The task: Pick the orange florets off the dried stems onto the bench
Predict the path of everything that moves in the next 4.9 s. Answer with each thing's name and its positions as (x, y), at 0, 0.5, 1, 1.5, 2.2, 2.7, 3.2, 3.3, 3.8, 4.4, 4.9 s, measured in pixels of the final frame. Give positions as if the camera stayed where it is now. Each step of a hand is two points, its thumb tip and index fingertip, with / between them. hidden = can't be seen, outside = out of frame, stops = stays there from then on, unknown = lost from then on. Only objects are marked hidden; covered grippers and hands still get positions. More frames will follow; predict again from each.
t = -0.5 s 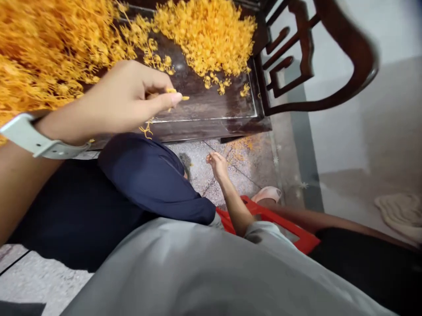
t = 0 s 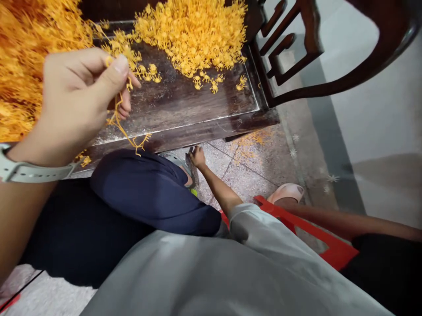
thin orange stem with few florets: (122, 118) (96, 79) (95, 85) (155, 135) hidden hidden hidden hidden hidden hidden hidden
branched orange floret sprig: hidden hidden hidden hidden hidden hidden hidden hidden (107, 58) (107, 58) (95, 73)
left hand: (132, 66)/(138, 87) outside/(78, 14) outside/(83, 33) (144, 140)/(166, 140) (153, 121)/(156, 98) (158, 121)/(161, 102) (131, 102)/(126, 86) (126, 97)/(121, 84) (121, 95)/(115, 80) (112, 74)/(75, 37) (92, 72)/(95, 75)
right hand: (191, 154)/(194, 150) (186, 170)/(187, 169) unknown

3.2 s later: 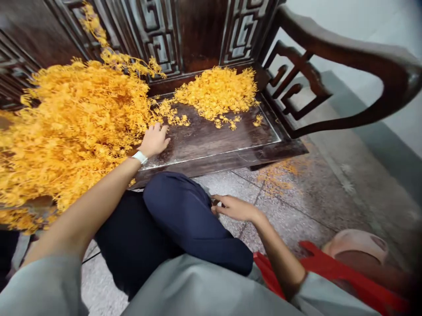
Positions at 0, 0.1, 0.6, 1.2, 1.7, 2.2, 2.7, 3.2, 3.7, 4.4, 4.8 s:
branched orange floret sprig: hidden hidden (158, 114) (159, 114) (150, 123) (116, 102) (93, 93) (155, 126) (156, 139) (155, 150) (166, 137)
left hand: (170, 139)/(168, 129) (166, 136)/(164, 128) (164, 135)/(161, 126) (160, 123)/(144, 107) (149, 123)/(150, 124) (114, 95)/(126, 99) (80, 72)/(110, 82) (157, 131)/(155, 135) (149, 144)/(159, 119) (148, 131)/(141, 110) (141, 126)/(141, 105)
right hand: (212, 209)/(207, 204) (206, 202)/(199, 196) (167, 117)/(167, 118) (154, 114)/(161, 115) (182, 124)/(185, 117) (162, 127)/(166, 123) (185, 119)/(183, 107) (194, 110)/(192, 101) (150, 136)/(154, 129) (164, 162)/(164, 163) (185, 156)/(187, 151)

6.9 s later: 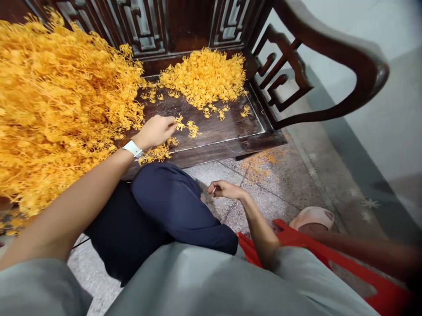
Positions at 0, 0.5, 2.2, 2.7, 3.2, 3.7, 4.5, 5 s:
branched orange floret sprig: (169, 138) (161, 131) (170, 153) (156, 154) (190, 142) (187, 140) (172, 128) (187, 136)
left hand: (175, 127)/(171, 133) (174, 114)/(158, 125) (184, 132)/(179, 144) (173, 137)/(165, 140) (202, 119)/(199, 122) (215, 102)/(209, 114) (180, 89)/(179, 104) (204, 97)/(199, 112)
right hand: (212, 198)/(210, 195) (242, 104)/(227, 109) unknown

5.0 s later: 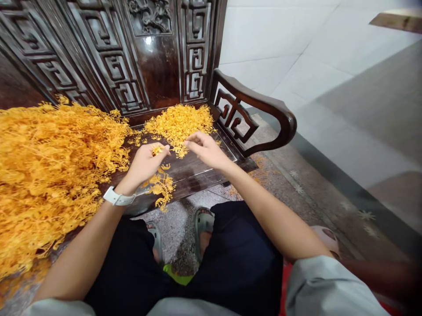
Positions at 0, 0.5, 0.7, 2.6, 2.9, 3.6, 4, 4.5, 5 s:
branched orange floret sprig: (161, 177) (158, 174) (158, 176) (149, 178) (148, 178) (144, 176) (145, 177) (155, 178) (153, 172)
left hand: (170, 147)/(170, 156) (164, 143)/(162, 152) (165, 144)/(162, 155) (155, 150)/(154, 153) (152, 151)/(153, 156) (147, 152)/(148, 156) (148, 153)/(148, 158) (161, 149)/(162, 155) (155, 147)/(156, 151)
right hand: (183, 144)/(186, 146) (178, 140)/(183, 149) (185, 133)/(184, 141) (153, 247)/(157, 242) unknown

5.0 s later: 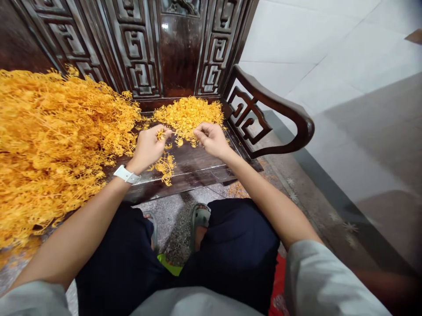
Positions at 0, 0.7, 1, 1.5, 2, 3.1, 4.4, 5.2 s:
branched orange floret sprig: (165, 160) (165, 165) (158, 163) (167, 168) (169, 169) (157, 156) (177, 159) (172, 154)
small orange floret: hidden (194, 177) outside hidden hidden hidden hidden hidden
small orange floret: hidden hidden hidden hidden (182, 157) outside hidden hidden
left hand: (171, 133)/(170, 138) (167, 135)/(168, 137) (157, 126)/(158, 133) (172, 136)/(172, 139) (174, 131)/(168, 141) (151, 115)/(151, 126) (183, 137)/(177, 145) (176, 127)/(174, 138)
right hand: (191, 130)/(197, 137) (195, 179)/(197, 179) (210, 109)/(201, 122) (187, 138)/(187, 145) (179, 166)/(192, 169) (190, 131)/(188, 131) (178, 149)/(186, 150) (175, 142)/(180, 142)

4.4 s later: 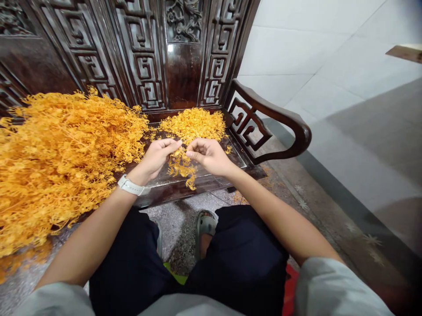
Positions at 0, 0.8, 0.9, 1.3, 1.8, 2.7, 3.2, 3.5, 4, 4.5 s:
branched orange floret sprig: (182, 163) (177, 160) (192, 154) (181, 151) (180, 157) (180, 156) (181, 158) (163, 148) (179, 148) (179, 151)
left hand: (187, 144)/(182, 151) (181, 135)/(179, 145) (191, 136)/(188, 146) (182, 137)/(179, 144) (178, 148)/(176, 149) (178, 136)/(174, 139) (182, 144)/(175, 143) (162, 131)/(155, 135) (171, 128)/(174, 131) (163, 125)/(167, 130)
right hand: (182, 155)/(190, 156) (181, 148)/(185, 148) (189, 149)/(193, 148) (183, 137)/(190, 138) (176, 146)/(185, 147) (193, 133)/(195, 135) (178, 146)/(182, 148) (179, 132)/(179, 131) (179, 146)/(180, 146) (174, 143)/(176, 144)

